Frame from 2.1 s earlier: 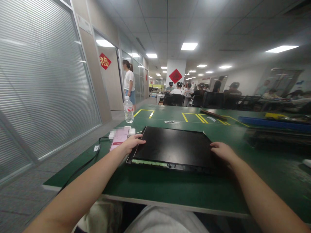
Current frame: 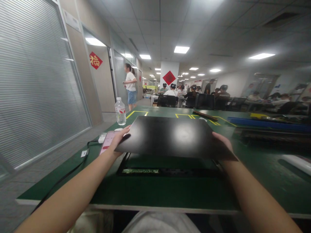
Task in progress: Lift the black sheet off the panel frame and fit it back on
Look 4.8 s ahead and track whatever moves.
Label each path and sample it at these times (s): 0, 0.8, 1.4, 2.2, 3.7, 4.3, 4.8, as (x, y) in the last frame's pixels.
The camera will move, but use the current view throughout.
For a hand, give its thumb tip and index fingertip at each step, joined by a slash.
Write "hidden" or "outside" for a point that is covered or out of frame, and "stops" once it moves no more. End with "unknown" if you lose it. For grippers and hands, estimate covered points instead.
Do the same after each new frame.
black glossy sheet: (173, 136) (219, 131) (220, 136) (216, 137) (188, 131) (174, 135) (172, 131)
left hand: (132, 129)/(136, 126) (146, 153)/(147, 145) (145, 154)/(147, 149) (144, 154)/(146, 149) (141, 137)/(140, 132) (137, 134)/(137, 130) (137, 134)/(135, 124)
right hand: (211, 132)/(205, 135) (229, 133)/(230, 132) (227, 138)/(230, 138) (222, 145)/(225, 142) (219, 134)/(216, 131) (210, 137)/(208, 135) (207, 139)/(205, 131)

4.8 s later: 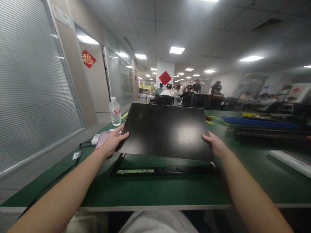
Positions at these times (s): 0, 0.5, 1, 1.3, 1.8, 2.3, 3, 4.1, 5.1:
black glossy sheet: (167, 130) (165, 129) (164, 137) (164, 138) (164, 140) (164, 140) (164, 142) stops
left hand: (131, 133)/(130, 124) (131, 135)/(129, 125) (135, 140)/(132, 131) (137, 143)/(134, 134) (137, 144)/(134, 137) (137, 145)/(134, 138) (137, 146)/(136, 139) (138, 147)/(135, 137) (138, 148)/(138, 138)
right hand: (201, 137)/(199, 130) (199, 137)/(199, 131) (196, 141)/(195, 135) (196, 142)/(194, 136) (196, 143)/(194, 137) (195, 140)/(193, 138) (195, 143)/(194, 135) (196, 144)/(194, 136) (197, 145)/(195, 138)

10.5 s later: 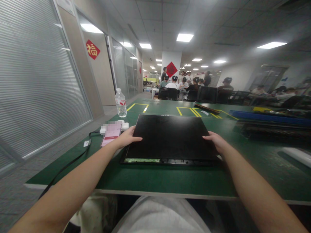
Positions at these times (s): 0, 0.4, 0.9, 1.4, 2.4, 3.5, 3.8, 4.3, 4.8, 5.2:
black glossy sheet: (171, 136) (169, 134) (164, 133) (166, 135) (169, 137) stops
left hand: (144, 140)/(144, 128) (141, 133)/(140, 126) unknown

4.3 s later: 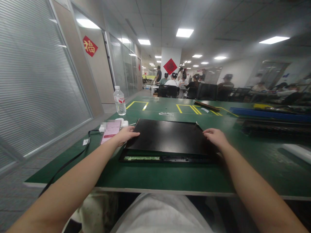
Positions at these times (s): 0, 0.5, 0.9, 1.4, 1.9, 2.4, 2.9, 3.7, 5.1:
left hand: (143, 135)/(141, 130) (142, 135)/(140, 131) (142, 135)/(141, 130) (143, 135)/(140, 130) (143, 135)/(139, 129) (140, 132)/(139, 132) (135, 134)/(137, 136) (137, 135)/(137, 136) (136, 156)/(148, 138)

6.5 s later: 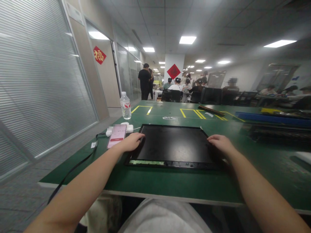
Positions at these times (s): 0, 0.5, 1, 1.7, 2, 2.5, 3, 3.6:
left hand: (139, 141)/(145, 137) (136, 141)/(145, 136) (139, 139)/(143, 135) (138, 139)/(142, 138) (137, 139)/(142, 139) (137, 140)/(142, 139) (138, 139)/(143, 133) (140, 135)/(141, 127)
right hand: (210, 141)/(207, 141) (210, 141)/(207, 141) (212, 140)/(209, 139) (212, 147)/(207, 143) (214, 147)/(207, 142) (211, 146)/(206, 142) (211, 145)/(207, 142) (214, 147)/(208, 141)

